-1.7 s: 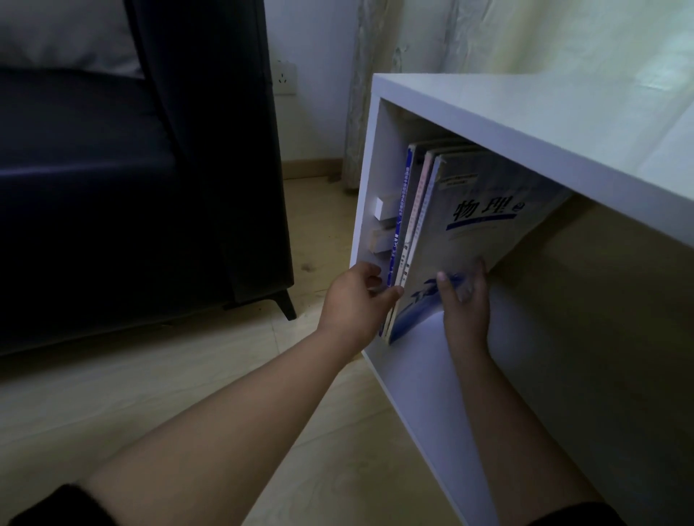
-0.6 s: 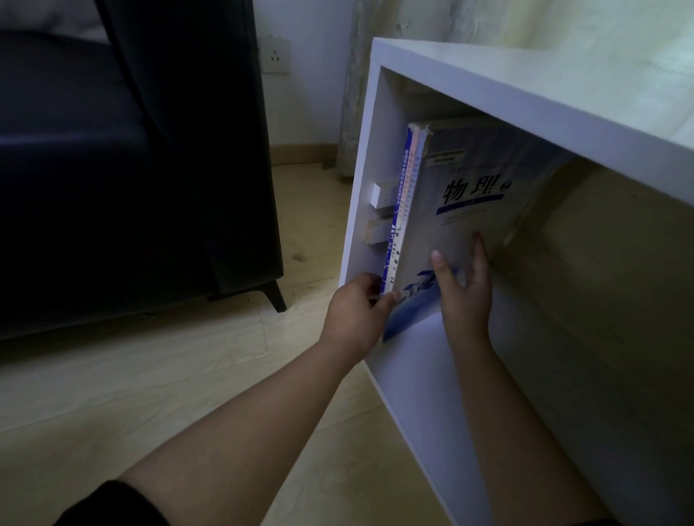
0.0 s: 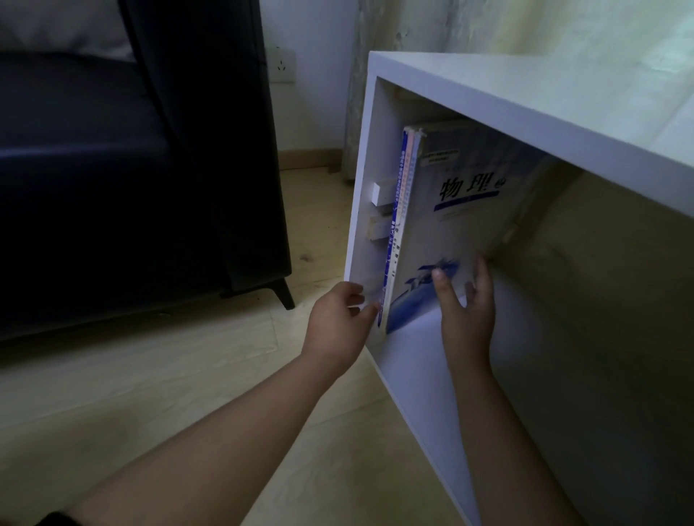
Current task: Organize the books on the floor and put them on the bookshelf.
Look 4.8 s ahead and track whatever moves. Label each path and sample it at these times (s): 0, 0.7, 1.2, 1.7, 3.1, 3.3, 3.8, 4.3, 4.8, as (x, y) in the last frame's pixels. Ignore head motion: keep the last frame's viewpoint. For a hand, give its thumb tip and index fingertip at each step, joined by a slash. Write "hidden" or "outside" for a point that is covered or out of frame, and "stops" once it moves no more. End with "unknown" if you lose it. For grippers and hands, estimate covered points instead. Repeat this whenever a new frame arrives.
left hand: (375, 296)/(361, 280) outside unknown
right hand: (435, 273)/(480, 253) outside/(35, 335) unknown

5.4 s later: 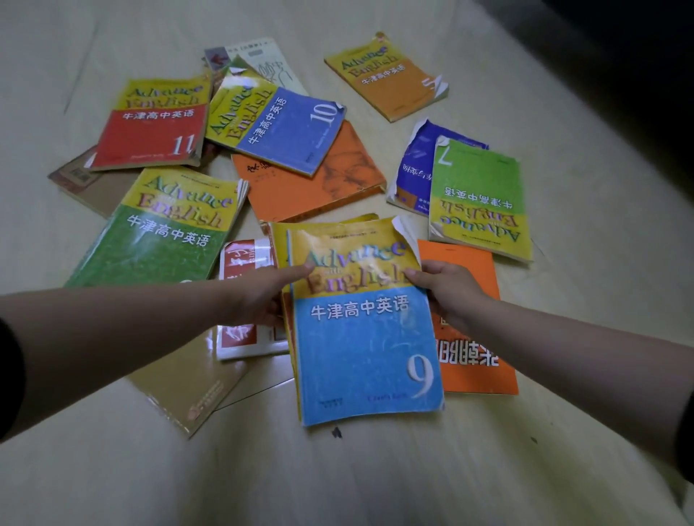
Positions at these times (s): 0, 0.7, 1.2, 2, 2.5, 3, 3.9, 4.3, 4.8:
red-brown and yellow English book 6: (281, 260) (296, 260) hidden hidden hidden hidden hidden hidden hidden
light blue and yellow English book 9: (361, 320) (371, 295) (373, 299) (378, 306) (376, 306) (375, 309) (299, 319) (345, 399) hidden
light green and yellow English book 7: (478, 198) (478, 194) (471, 231) (499, 279) (488, 288) (506, 286) (377, 313) (364, 312) (406, 277)
left hand: (315, 265)/(316, 287) (327, 283)/(323, 285) (327, 284)/(322, 285) (328, 284)/(322, 286) (328, 284)/(320, 286) (328, 284)/(319, 288) (328, 256)/(324, 282) (330, 290)/(322, 279) (411, 255)/(417, 217)
right hand: (405, 272)/(403, 270) (451, 243)/(482, 211) (442, 286)/(456, 258) (470, 245)/(475, 269) (494, 279)/(526, 273) (542, 266)/(542, 260) (411, 291)/(412, 292) (394, 286)/(415, 276) (465, 254)/(436, 264)

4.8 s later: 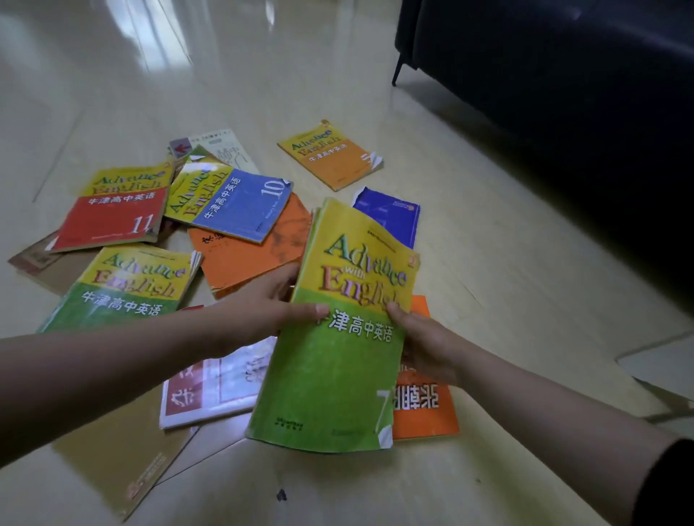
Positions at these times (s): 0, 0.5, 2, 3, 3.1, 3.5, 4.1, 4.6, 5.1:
red-brown and yellow English book 6: hidden hidden (566, 215) outside outside outside hidden hidden hidden
light blue and yellow English book 9: hidden hidden (564, 221) outside outside outside hidden hidden hidden
light green and yellow English book 7: (342, 329) (570, 256) (548, 259) (584, 197) (627, 176) outside hidden hidden hidden
left hand: (327, 310)/(333, 276) (499, 234)/(492, 197) (497, 251)/(497, 227) (545, 167)/(534, 170) (576, 149)/(563, 154) outside unknown
right hand: (383, 304)/(369, 314) (551, 264)/(522, 266) (558, 298)/(575, 295) (592, 246)/(577, 262) (634, 236)/(616, 250) outside unknown

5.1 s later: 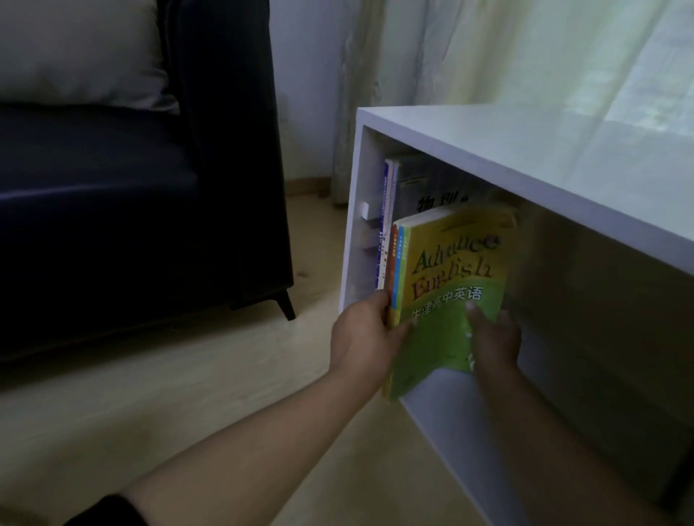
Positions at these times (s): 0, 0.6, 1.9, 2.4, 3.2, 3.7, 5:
red-brown and yellow English book 6: (391, 282) (400, 248) (391, 242) (393, 240) (396, 246) hidden hidden
light blue and yellow English book 9: (398, 282) (405, 248) (396, 242) (398, 240) (401, 246) hidden hidden
light green and yellow English book 7: (450, 295) (448, 256) (443, 250) (443, 251) (446, 252) hidden hidden
left hand: (414, 316)/(401, 301) (409, 277)/(399, 267) (402, 274)/(385, 253) (402, 277)/(381, 257) (323, 308)/(301, 282) outside unknown
right hand: (464, 302)/(471, 303) (457, 267)/(466, 266) (436, 284)/(442, 305) (426, 298)/(435, 296) (389, 320)/(395, 304) outside unknown

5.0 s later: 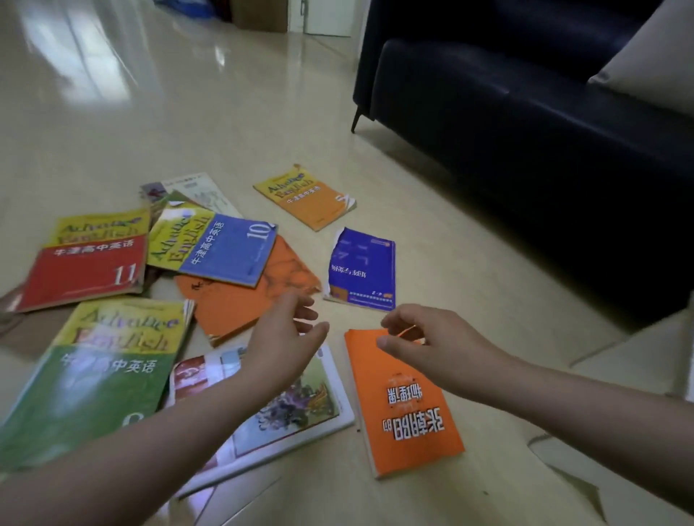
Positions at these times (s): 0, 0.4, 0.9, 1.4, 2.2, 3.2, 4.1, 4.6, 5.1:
dark green and yellow English book 8: (98, 374) (98, 374) (98, 374) (89, 370) (86, 366) (217, 403) (164, 407) (212, 295) (212, 295)
blue and yellow English book 10: (211, 245) (211, 245) (211, 245) (211, 245) (211, 246) (311, 253) (258, 410) (255, 412) (234, 402)
left hand: (327, 318)/(316, 299) (303, 353)/(297, 339) (201, 378)/(179, 357) (188, 358)/(143, 354) (155, 340)/(147, 340) (239, 333)/(232, 334) (167, 380)/(171, 410) (167, 392)/(162, 390) (190, 332)/(194, 319)
right hand: (376, 332)/(378, 318) (358, 348)/(362, 333) (271, 361)/(276, 345) (265, 335)/(268, 323) (244, 294)/(245, 265) (334, 219)/(341, 228) (265, 378)/(262, 362) (260, 366)/(262, 343) (287, 301)/(289, 303)

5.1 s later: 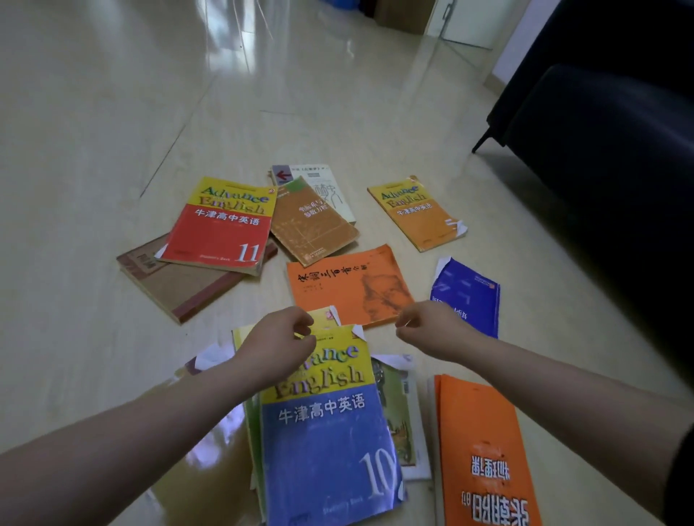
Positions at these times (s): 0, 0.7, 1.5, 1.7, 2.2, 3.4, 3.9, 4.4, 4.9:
orange and yellow English book 5: (416, 213) (416, 213) (420, 219) (419, 216) (353, 213) (386, 237) (411, 295) (431, 328) (409, 352)
red and yellow English book 11: (221, 223) (221, 223) (221, 223) (221, 223) (227, 222) (261, 254) (272, 389) (326, 423) (345, 450)
left hand: (310, 331)/(313, 316) (343, 275)/(348, 269) (344, 265)/(349, 261) (324, 262)/(326, 254) (259, 271)/(255, 246) (260, 275)/(275, 251) (281, 475)/(300, 430) (379, 473)/(384, 454) (332, 438)/(330, 422)
right hand: (401, 326)/(399, 327) (405, 254)/(421, 236) (408, 251)/(418, 253) (418, 241)/(422, 246) (371, 242)/(366, 230) (426, 279)/(410, 245) (457, 334)/(442, 292) (470, 366)/(461, 322) (440, 407)/(428, 355)

